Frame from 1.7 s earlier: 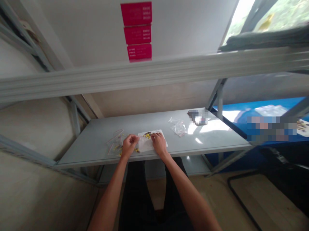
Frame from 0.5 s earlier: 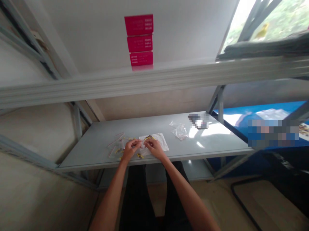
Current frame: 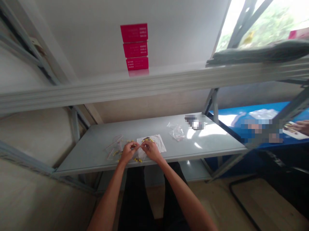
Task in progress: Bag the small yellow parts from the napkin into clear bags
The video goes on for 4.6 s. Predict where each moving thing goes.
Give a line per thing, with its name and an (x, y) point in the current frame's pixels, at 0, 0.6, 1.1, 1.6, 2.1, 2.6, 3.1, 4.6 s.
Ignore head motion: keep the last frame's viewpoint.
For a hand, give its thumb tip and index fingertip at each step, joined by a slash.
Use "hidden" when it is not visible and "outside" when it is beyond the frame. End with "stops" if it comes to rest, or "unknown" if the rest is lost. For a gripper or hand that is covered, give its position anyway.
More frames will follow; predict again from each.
clear zip bag with yellow parts: (140, 153) (139, 153) (139, 153) (139, 152) (140, 154) (138, 155) (123, 147) (112, 149)
left hand: (140, 145)/(139, 146) (140, 145)/(140, 146) (140, 145)/(139, 146) (139, 145)/(139, 145) (141, 147)/(140, 147) (139, 145)/(141, 146) (121, 139)/(122, 146) (132, 141)/(133, 140)
right hand: (142, 146)/(141, 148) (142, 146)/(141, 148) (143, 145)/(142, 148) (142, 145)/(143, 149) (142, 147)/(142, 151) (143, 145)/(143, 150) (143, 144)/(144, 150) (151, 136)/(148, 136)

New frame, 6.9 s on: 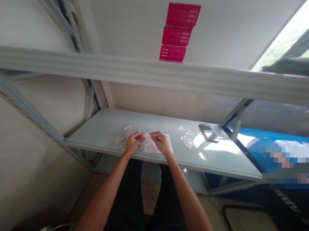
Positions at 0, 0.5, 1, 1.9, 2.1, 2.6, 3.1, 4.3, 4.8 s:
right hand: (152, 136)/(149, 137) (154, 138)/(152, 139) (163, 139)/(160, 138) (152, 139)/(149, 139) (159, 139)/(157, 139) (160, 138)/(158, 138) (150, 140)/(147, 138) (149, 138)/(147, 140) (150, 139)/(148, 136)

